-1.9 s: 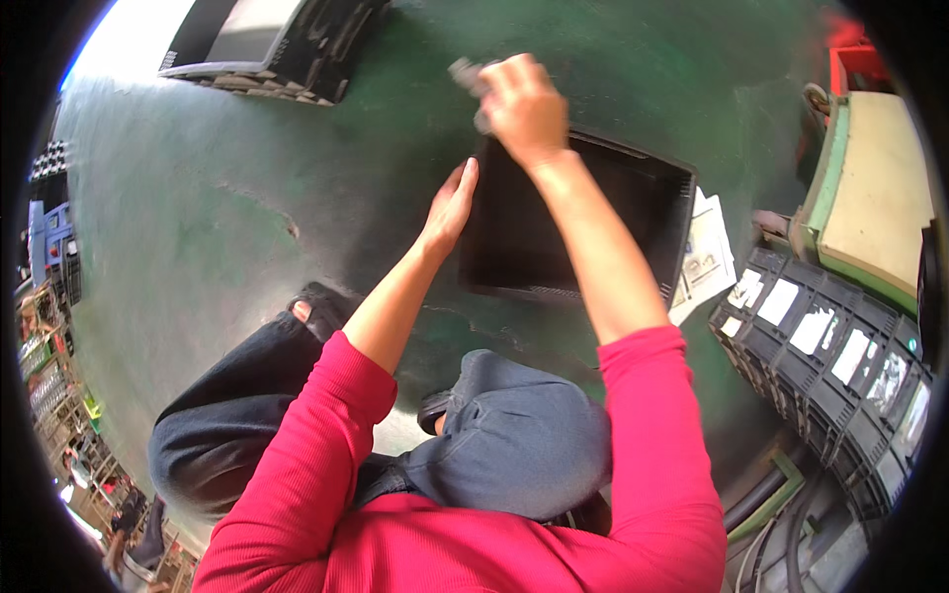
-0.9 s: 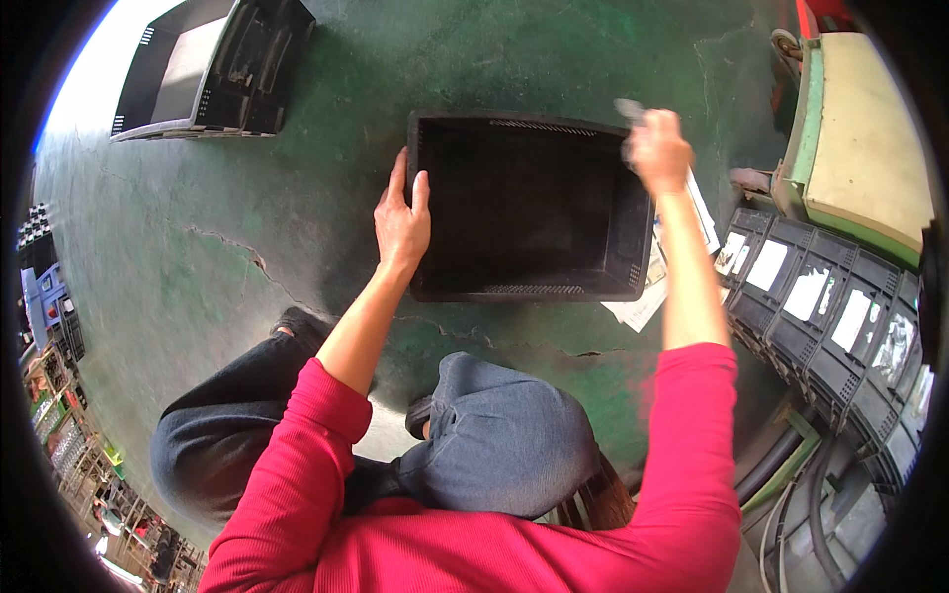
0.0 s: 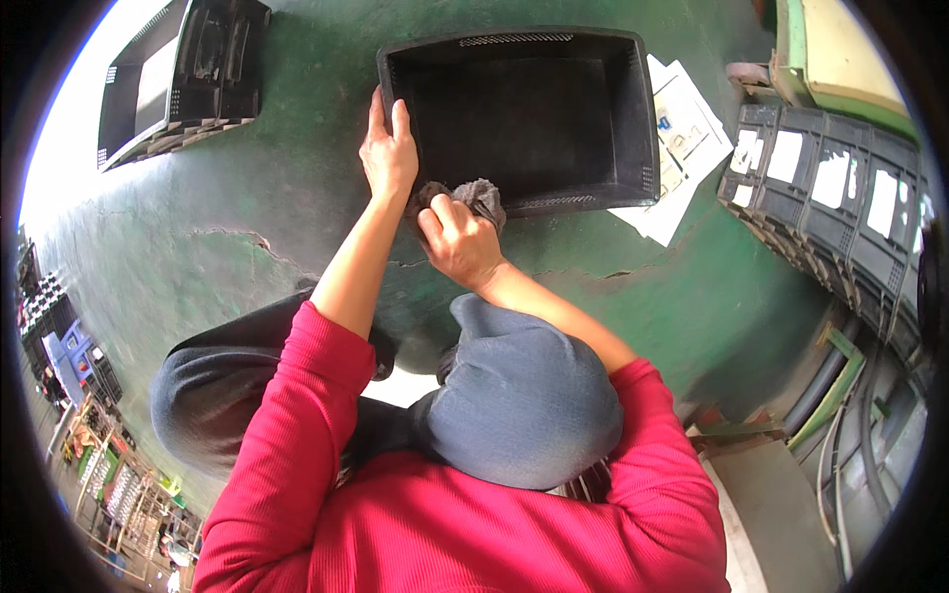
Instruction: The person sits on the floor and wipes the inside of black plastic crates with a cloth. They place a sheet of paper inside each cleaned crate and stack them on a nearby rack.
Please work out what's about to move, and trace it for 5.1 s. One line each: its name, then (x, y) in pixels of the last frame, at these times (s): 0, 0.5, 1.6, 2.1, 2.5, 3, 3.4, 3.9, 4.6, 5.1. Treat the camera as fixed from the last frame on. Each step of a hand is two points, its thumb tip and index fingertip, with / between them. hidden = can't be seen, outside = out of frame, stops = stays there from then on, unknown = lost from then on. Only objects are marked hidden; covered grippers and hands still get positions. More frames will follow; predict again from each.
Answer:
grey wiping cloth: (466, 203) (631, 185) (295, 375) (300, 393) (286, 428) (296, 430) (317, 340) hidden hidden hidden
black plastic crate: (519, 123) (517, 117) (515, 117) (515, 117) (515, 117) (515, 117) (515, 115) (243, 3) (108, 93) (117, 95)
printed paper sheet: (685, 136) (685, 136) (677, 134) (583, 102) (517, 114) (510, 119) (510, 125) (272, 1) (127, 74) (129, 79)
left hand: (400, 103)/(377, 89) (439, 81)/(408, 52) (270, 344)/(307, 343) (278, 392)/(312, 363) (276, 454)/(305, 399) (299, 454)/(311, 400) (317, 367)/(319, 323) (405, 265)/(383, 242) (348, 250)/(356, 218) (321, 240)/(327, 206)
right hand: (428, 229)/(433, 223) (627, 181)/(644, 174) (704, 166)/(710, 166) (526, 162)/(529, 145) (501, 176)/(501, 142) (490, 171)/(481, 126) (621, 125)/(643, 119) outside (157, 15)/(180, 17) (155, 4)/(186, 5)

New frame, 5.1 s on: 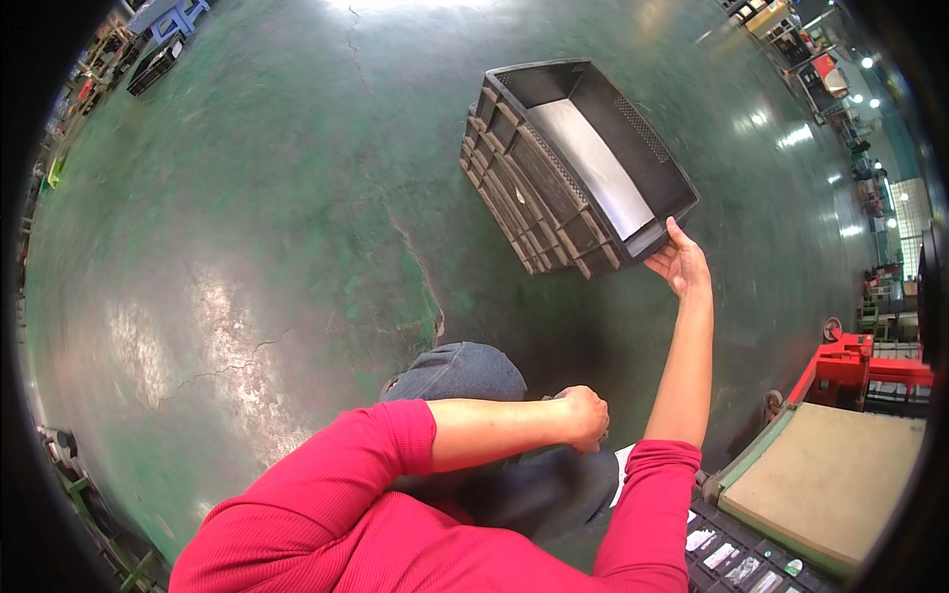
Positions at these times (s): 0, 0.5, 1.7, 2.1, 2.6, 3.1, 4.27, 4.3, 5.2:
grey wiping cloth: hidden hidden (591, 439) (656, 505) outside outside outside outside hidden
black plastic crate: (587, 166) (580, 143) (592, 138) stops
printed paper sheet: (592, 166) (584, 146) (593, 143) stops
stack of black labelled crates: hidden hidden outside outside outside outside outside outside (591, 553)
left hand: (584, 452)/(580, 432) (588, 455)/(575, 436) (598, 458)/(588, 433) (698, 493)/(659, 497) outside outside unknown
right hand: (668, 218)/(651, 229) (650, 197)/(637, 206) (778, 431)/(796, 414) unknown

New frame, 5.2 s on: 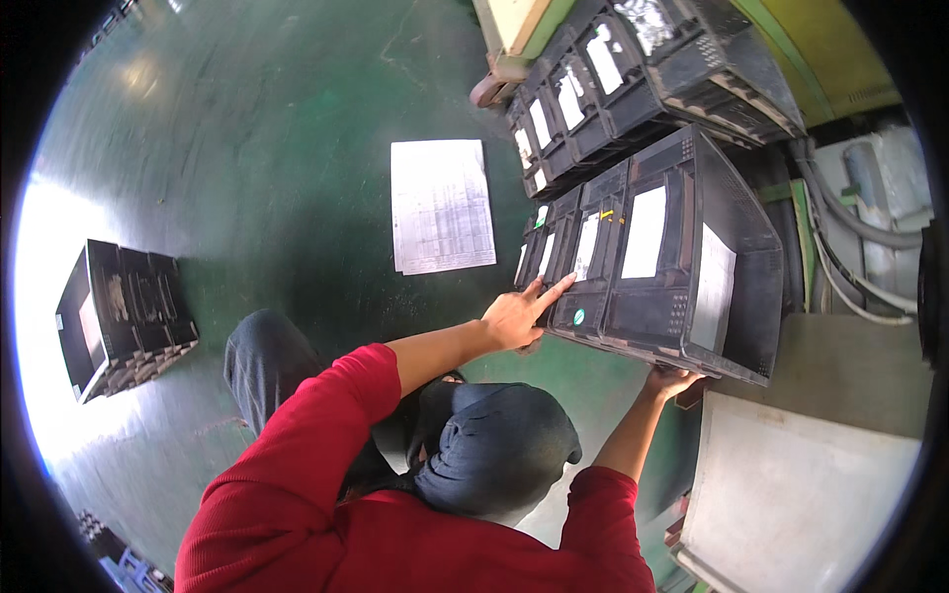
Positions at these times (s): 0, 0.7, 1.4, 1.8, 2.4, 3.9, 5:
grey wiping cloth: hidden (592, 321) (734, 323) stops
stack of black labelled crates: (571, 259) (551, 266) stops
white sticker label: (645, 233) (640, 254) (640, 254) (640, 254) (635, 250) (631, 243) (631, 237)
left hand: (535, 332)/(567, 275) (578, 274)/(585, 283) (650, 225)/(654, 200) (654, 224)/(651, 209) (650, 256)/(647, 243) (653, 300)/(648, 283) (635, 280)/(634, 266)
right hand: (707, 368)/(698, 346) (665, 413)/(712, 395) (743, 312)/(766, 299) (739, 316)/(767, 306) stops

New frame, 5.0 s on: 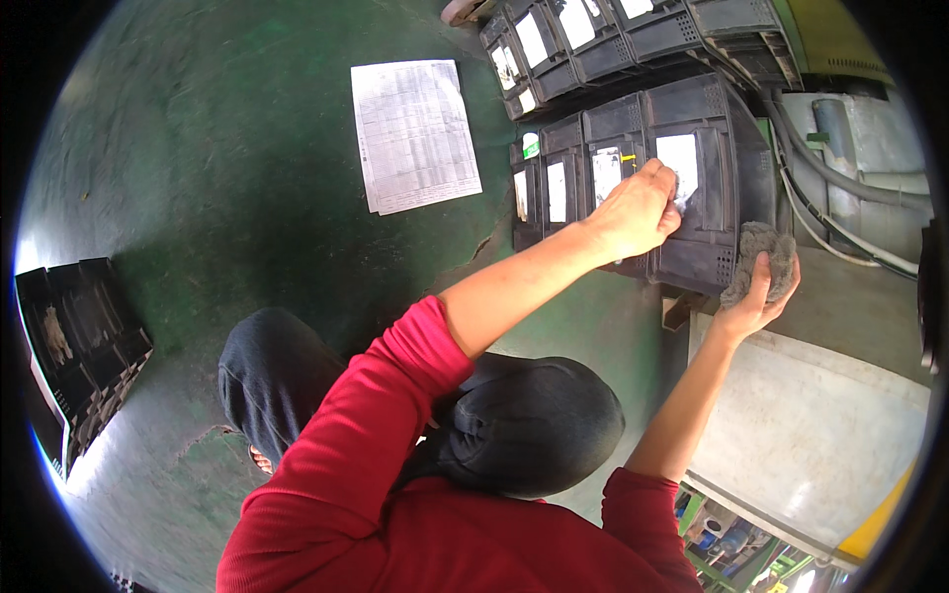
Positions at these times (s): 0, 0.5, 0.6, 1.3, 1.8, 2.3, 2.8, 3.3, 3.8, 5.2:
grey wiping cloth: (759, 264) (760, 259) (757, 259) (278, 228) (231, 268) (218, 268) (216, 269) (373, 262) (469, 198) (220, 374)
black plastic crate: (707, 184) (707, 184) (707, 184) (707, 184) (707, 184) (707, 184) (707, 184) (707, 184) (707, 184) (227, 229)
white sticker label: (678, 169) (565, 89) (515, 91) (123, 173) (93, 234) (97, 267) (97, 264) (235, 185) (237, 274) (237, 274)
greyish white paper sheet: hidden hidden hidden hidden hidden hidden hidden (758, 235) (758, 235) (191, 262)
left hand: (664, 211)/(664, 196) (545, 106)/(541, 101) (493, 75)/(496, 78) (142, 193)/(153, 186) (133, 181)/(145, 155) (155, 192)/(173, 145) (133, 181)/(159, 132) (226, 178)/(230, 162) (435, 117)/(492, 143) (216, 344)/(235, 313)
right hand: (768, 253)/(786, 245) (767, 251)/(785, 241) (769, 253)/(784, 240) (261, 174)/(230, 95) (208, 237)/(185, 163) (176, 251)/(160, 176) (248, 300)/(159, 216) (393, 294)/(347, 247) (669, 180)/(745, 137) (224, 307)/(224, 249)

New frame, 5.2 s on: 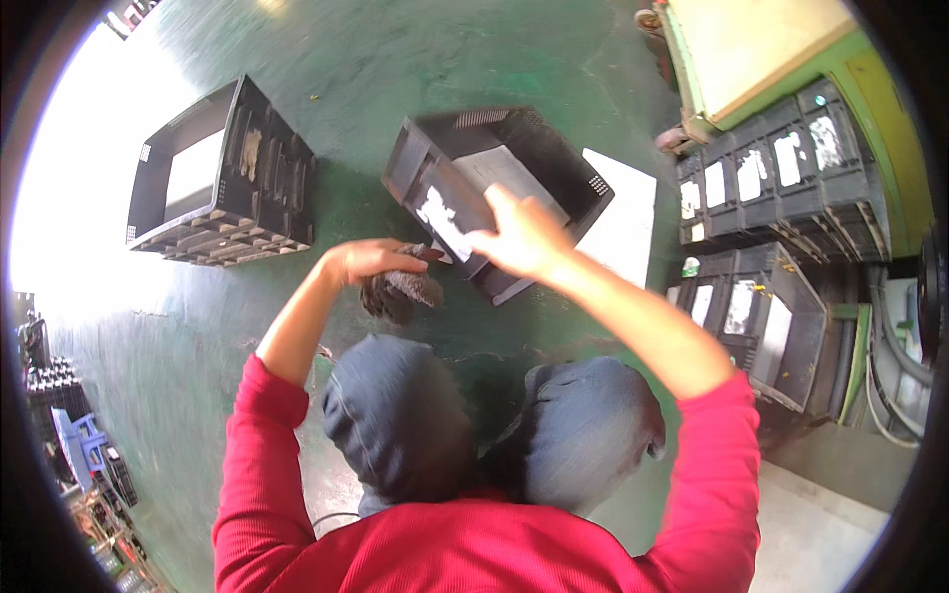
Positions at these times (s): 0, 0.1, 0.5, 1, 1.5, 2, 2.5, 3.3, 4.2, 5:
grey wiping cloth: (399, 292) (396, 311) (398, 329) (445, 342) (485, 313) (448, 308) (295, 292) (221, 269) (435, 204) (486, 207)
black plastic crate: (500, 196) (489, 210) (475, 229) (475, 229) (475, 229) (471, 217) (487, 227) (477, 157) (462, 215) (469, 223)
greyish white paper sheet: (512, 185) (483, 214) (462, 237) (461, 243) (634, 205) (618, 219) stops
left hand: (425, 266)/(442, 261) (407, 266)/(419, 264) (404, 297)/(396, 296) (449, 325)/(435, 312) (488, 297)/(483, 292) (433, 267)/(463, 275) (262, 283)/(291, 254) (160, 266)/(194, 238) (376, 210)/(350, 200) (384, 205)/(369, 190)
right hand: (472, 240)/(492, 205) (443, 279)/(456, 244) (512, 218)/(518, 207) (518, 208)/(516, 187) (653, 254)/(670, 254) (538, 254)/(539, 245) (555, 223)/(539, 242) (530, 176)/(544, 160) (484, 252)/(466, 232) (453, 207)/(461, 206)

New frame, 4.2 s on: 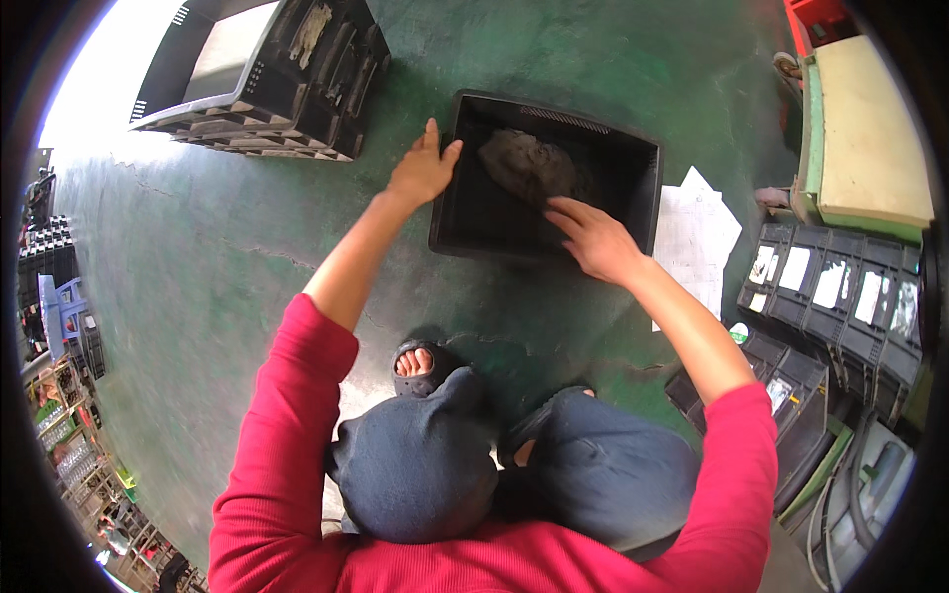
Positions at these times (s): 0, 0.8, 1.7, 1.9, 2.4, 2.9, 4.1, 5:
grey wiping cloth: (529, 165) (578, 185) (609, 216) (596, 203) (555, 166) (514, 195) (511, 143) (563, 237)
black plastic crate: (546, 181) (554, 197) (551, 202) (552, 203) (555, 194) (551, 191) (555, 189) (563, 193)
left hand: (455, 144)/(425, 120) (468, 143)/(454, 118) (462, 141)/(450, 120) (463, 142)/(449, 124) (467, 136)/(456, 121) (464, 135)/(454, 124) (462, 137)/(452, 128) (472, 134)/(462, 129)
right hand: (565, 241)/(554, 212) (539, 168)/(546, 170) (614, 189)/(622, 187) (609, 210)/(614, 210) (500, 172)/(502, 137) (499, 253)/(469, 244) (518, 160)/(503, 144) (502, 248)/(497, 243)

